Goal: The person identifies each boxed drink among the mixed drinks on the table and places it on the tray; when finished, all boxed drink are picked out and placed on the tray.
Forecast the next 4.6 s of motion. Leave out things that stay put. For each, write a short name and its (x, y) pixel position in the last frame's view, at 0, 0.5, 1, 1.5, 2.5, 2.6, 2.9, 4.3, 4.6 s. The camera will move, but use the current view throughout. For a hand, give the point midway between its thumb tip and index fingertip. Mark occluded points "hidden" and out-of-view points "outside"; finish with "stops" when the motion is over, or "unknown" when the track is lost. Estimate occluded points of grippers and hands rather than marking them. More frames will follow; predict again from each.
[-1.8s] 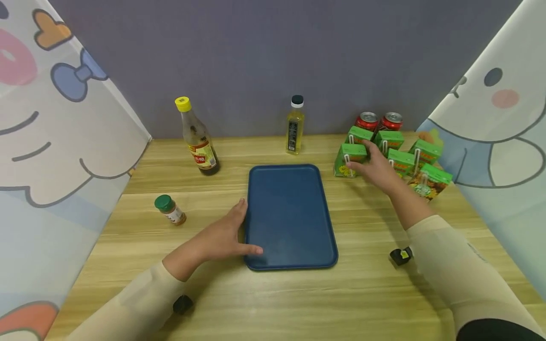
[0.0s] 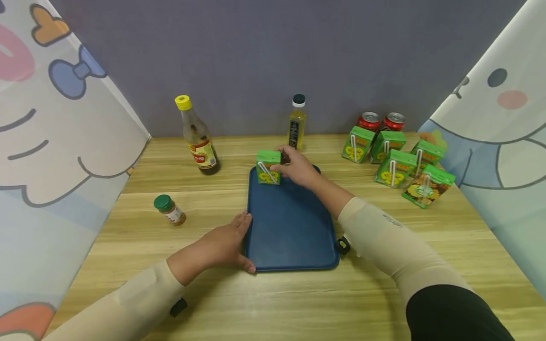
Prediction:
green drink carton with picture label: (428, 187) (428, 187) (428, 187) (428, 187) (400, 191) (395, 192) (372, 186) (308, 168) (309, 168)
right hand: (270, 159) (281, 151) (363, 125) (436, 144) (403, 177) (397, 177) (370, 172) (301, 157) (308, 148)

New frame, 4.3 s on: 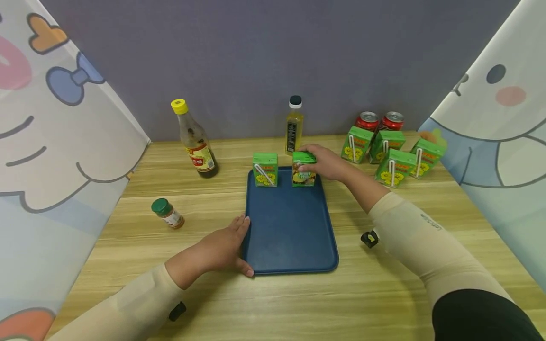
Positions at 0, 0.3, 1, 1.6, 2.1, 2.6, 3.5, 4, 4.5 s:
green drink carton with straw: (396, 169) (396, 169) (396, 169) (397, 171) (379, 174) (349, 175) (283, 197) (271, 197) (269, 198)
right hand: (298, 159) (305, 149) (394, 140) (400, 158) (383, 162) (352, 165) (279, 191) (266, 191) (264, 187)

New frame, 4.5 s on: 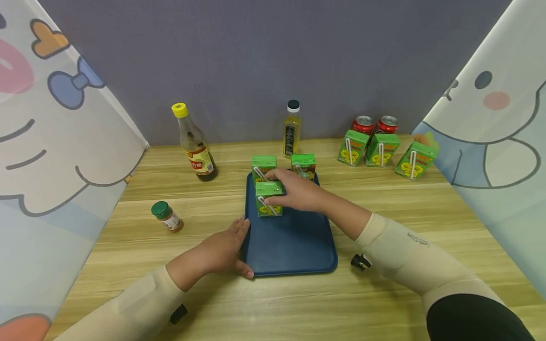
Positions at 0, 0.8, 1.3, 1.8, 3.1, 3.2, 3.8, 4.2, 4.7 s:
green drink carton with straw: (353, 148) (353, 148) (351, 149) (349, 160) (308, 193) stops
right hand: (263, 188) (353, 119) (360, 139) (357, 149) (312, 184) (310, 185) (309, 187) (333, 157) (417, 124)

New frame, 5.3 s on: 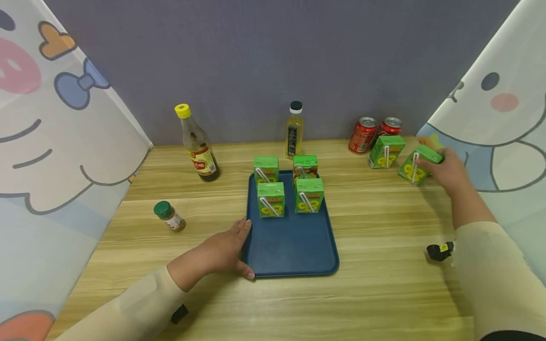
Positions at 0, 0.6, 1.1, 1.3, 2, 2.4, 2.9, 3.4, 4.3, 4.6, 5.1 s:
green drink carton with straw: (418, 165) (395, 177) (368, 185) (355, 194) (307, 227) (289, 232) (275, 232) stops
right hand: (434, 155) (402, 170) (377, 180) (363, 190) (307, 226) (287, 233) (272, 232) (283, 201) (409, 120) (409, 134) (393, 138)

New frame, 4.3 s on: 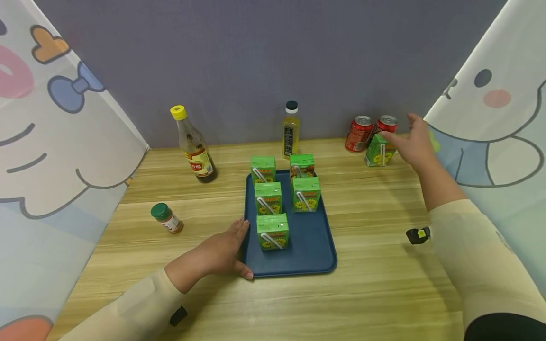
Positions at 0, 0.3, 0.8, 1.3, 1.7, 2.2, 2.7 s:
green drink carton with straw: (381, 151) (381, 151) (381, 151) (371, 159) (359, 164) (339, 192) (319, 221)
right hand: (403, 118) (404, 132) (388, 136) (380, 148) (369, 154) (347, 184) (325, 214)

